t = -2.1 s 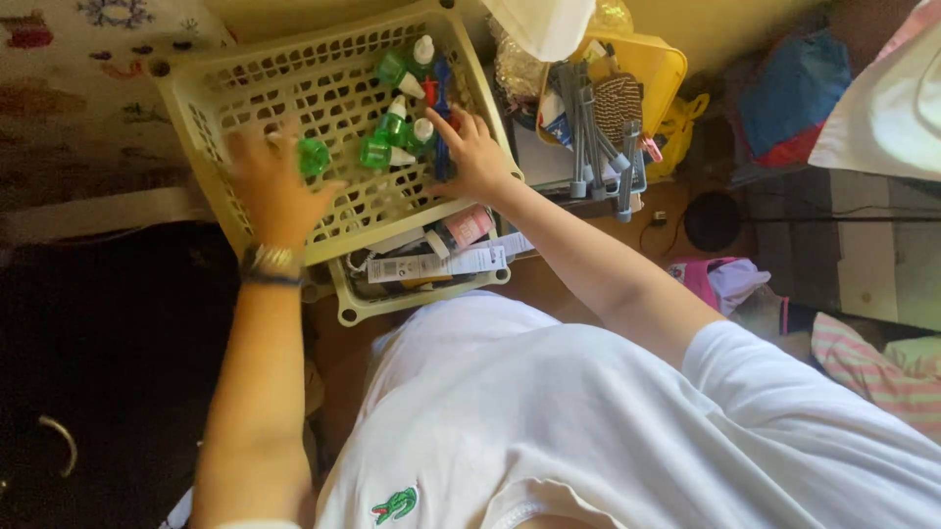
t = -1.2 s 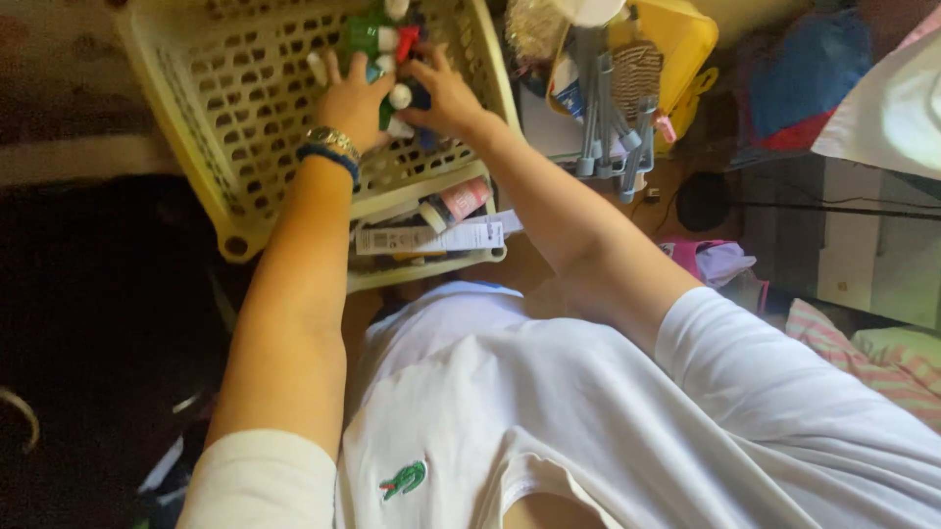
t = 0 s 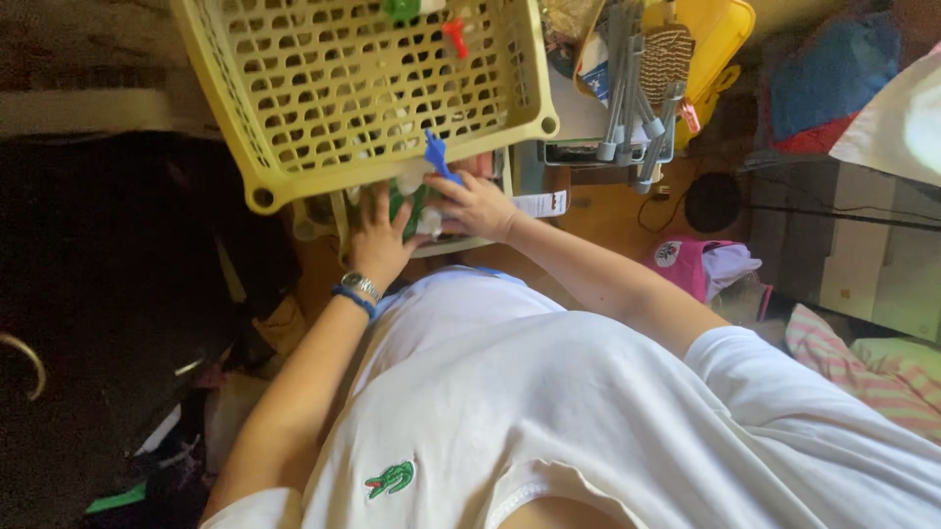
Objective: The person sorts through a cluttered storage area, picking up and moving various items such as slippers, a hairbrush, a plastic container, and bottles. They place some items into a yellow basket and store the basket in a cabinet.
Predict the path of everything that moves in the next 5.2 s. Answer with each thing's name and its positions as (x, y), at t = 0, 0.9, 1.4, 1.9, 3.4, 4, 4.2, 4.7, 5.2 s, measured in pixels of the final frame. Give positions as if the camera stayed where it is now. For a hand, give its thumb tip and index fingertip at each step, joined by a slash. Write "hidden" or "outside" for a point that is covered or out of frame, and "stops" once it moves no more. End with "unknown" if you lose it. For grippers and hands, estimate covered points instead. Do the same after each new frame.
yellowish plastic lattice basket: (365, 66) (365, 66) (365, 66) (365, 66) (307, 58) (341, 176) (365, 201) (529, 245) (733, 269)
small green bottle with white cap: (407, 9) (490, 49) (425, 50) hidden (361, 186) stops
long blue plastic clip: (443, 166) (481, 190) stops
small red plastic piece: (456, 38) (506, 17) (440, 18) (392, 231) (378, 164) stops
long white card package: (535, 204) (535, 204) (535, 204) (535, 204) (512, 225) (536, 209) (525, 208) (524, 213) (522, 219)
left hand: (426, 239)/(410, 198) (492, 71)/(489, 6) (446, 63)/(430, 19) (398, 246)/(386, 216) (337, 124)/(345, 102) (342, 212)/(379, 192) (363, 232)/(400, 214) (481, 305)/(482, 301) (508, 258)/(504, 249)
right hand: (446, 227)/(429, 203) (516, 47)/outside outside unknown

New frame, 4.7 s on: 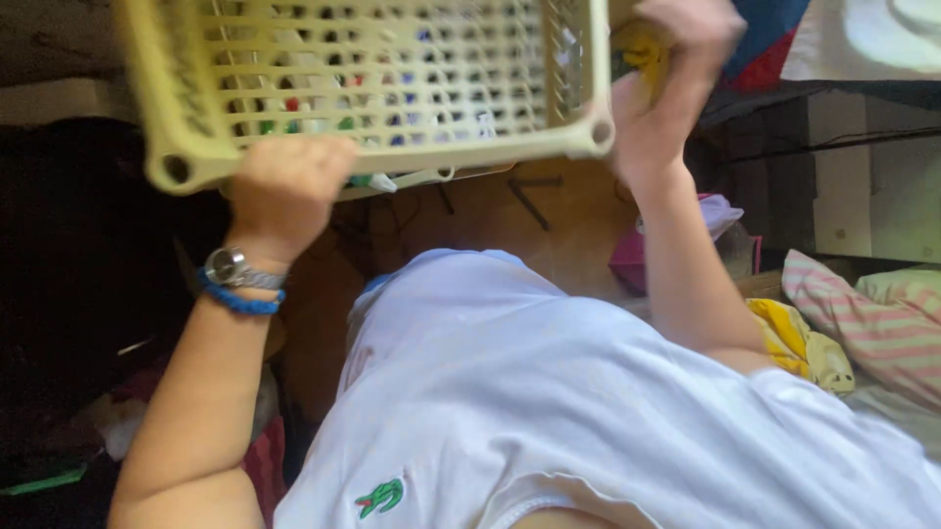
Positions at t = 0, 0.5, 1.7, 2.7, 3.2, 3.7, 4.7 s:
yellowish plastic lattice basket: (375, 71) (615, 89) (576, 234) (590, 206) (628, 231) (616, 179) (650, 200)
paintbrush with yellow handle: hidden hidden hidden (424, 18) (699, 246) (812, 320) (567, 277)
left hand: (338, 150)/(342, 149) (409, 151)/(401, 139) (386, 159)/(383, 157) outside (660, 255)/(668, 266) (771, 359)/(748, 348) (545, 324)/(565, 315)
right hand: (581, 105)/(620, 40) (593, 143)/(607, 133) (693, 286)/(686, 247) (673, 301)/(644, 246) (715, 314)/(658, 274) (750, 306)/(700, 258) (781, 306)/(743, 266)

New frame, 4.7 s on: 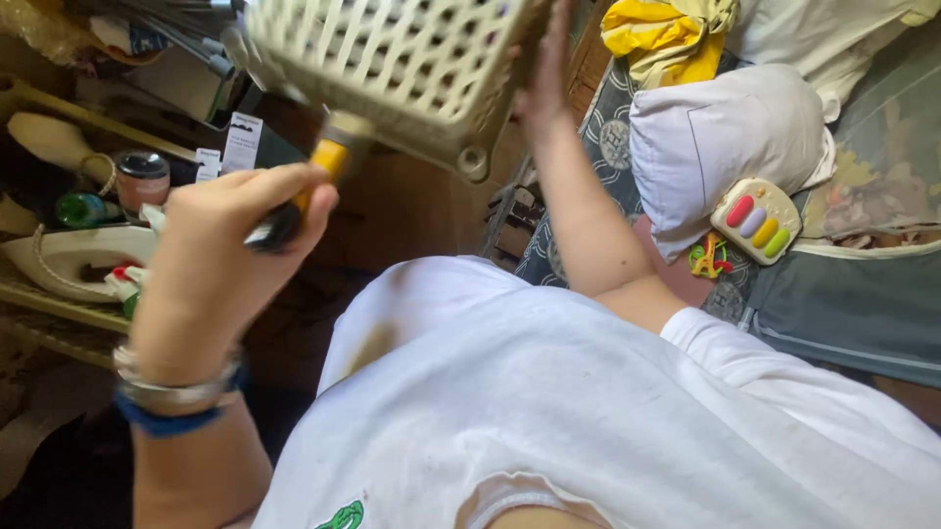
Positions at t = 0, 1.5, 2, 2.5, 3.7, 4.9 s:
yellowish plastic lattice basket: (404, 51) (362, 42) (338, 76) (286, 91) (306, 34) (266, 123)
paintbrush with yellow handle: (321, 169) outside (78, 46) hidden (75, 58) outside
left hand: (354, 215)/(358, 194) (197, 26)/(191, 22) outside outside outside outside
right hand: (560, 11)/(512, 16) (451, 108)/(438, 135) (444, 154)/(435, 159) (450, 174)/(462, 173) (499, 66)/(464, 40) (442, 119)/(422, 67)

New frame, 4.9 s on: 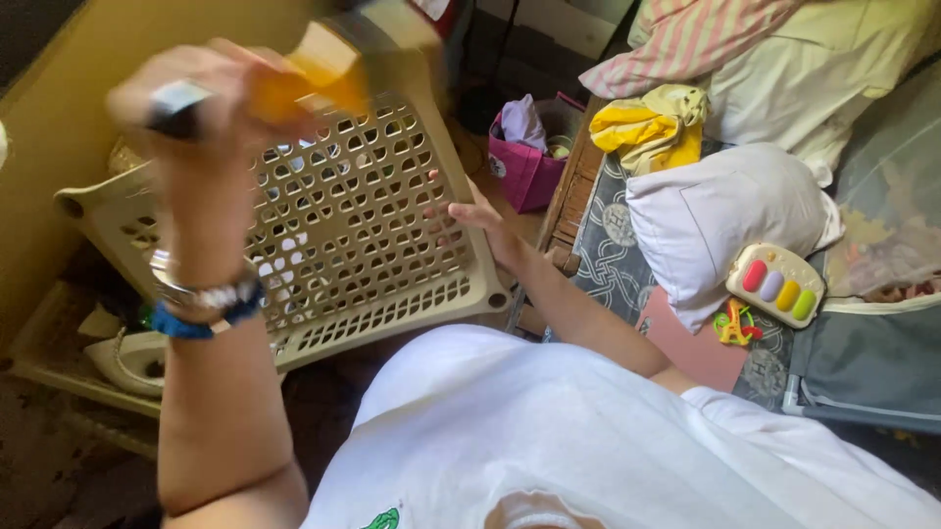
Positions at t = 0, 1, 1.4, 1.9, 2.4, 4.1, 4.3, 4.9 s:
yellowish plastic lattice basket: (316, 220) (347, 164) (362, 173) (386, 147) (397, 128) (403, 77) (322, 25) (381, 75)
paintbrush with yellow handle: (312, 76) (404, 166) (385, 157) (436, 211) (480, 234) (171, 303) stops
left hand: (241, 42)/(254, 49) (388, 181)/(391, 189) (355, 193)/(366, 192) (402, 233)/(409, 225) (453, 261)/(457, 254) (333, 126)/(320, 119) (343, 80)/(266, 61) (373, 111)/(348, 110)
right hand: (452, 208)/(436, 170) (495, 183)/(467, 161) (499, 191)/(479, 178) (509, 178)/(489, 160) (521, 172)/(511, 134) (375, 101)/(374, 57) (386, 139)/(358, 129) (488, 55)/(491, 65)

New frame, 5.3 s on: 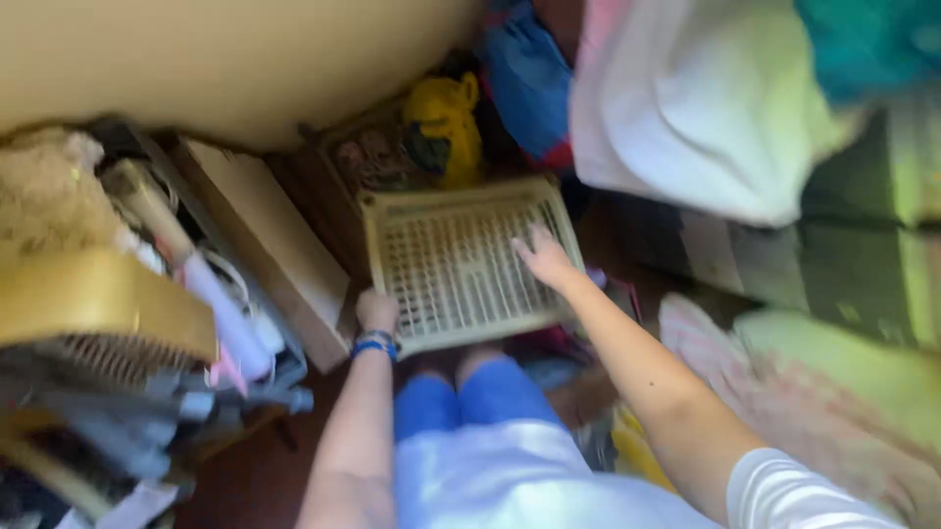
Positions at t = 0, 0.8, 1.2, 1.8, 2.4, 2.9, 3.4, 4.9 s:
yellowish plastic lattice basket: (468, 264) (458, 242) (458, 224) (416, 193) (394, 173) (395, 173) (395, 171) (402, 175)
left hand: (387, 290)/(388, 287) (395, 261)/(390, 261) (391, 233)/(381, 223) (370, 234)/(364, 228) (352, 243)/(349, 235) (342, 220)/(335, 220) (342, 222)/(335, 220) (299, 156)/(291, 162)
right hand: (514, 235)/(531, 215) (504, 166)/(513, 162) (510, 163)/(513, 160) (451, 77)/(466, 64) (438, 82)/(456, 42) (464, 80)/(477, 53) (460, 80)/(470, 55) (456, 77)/(463, 59)

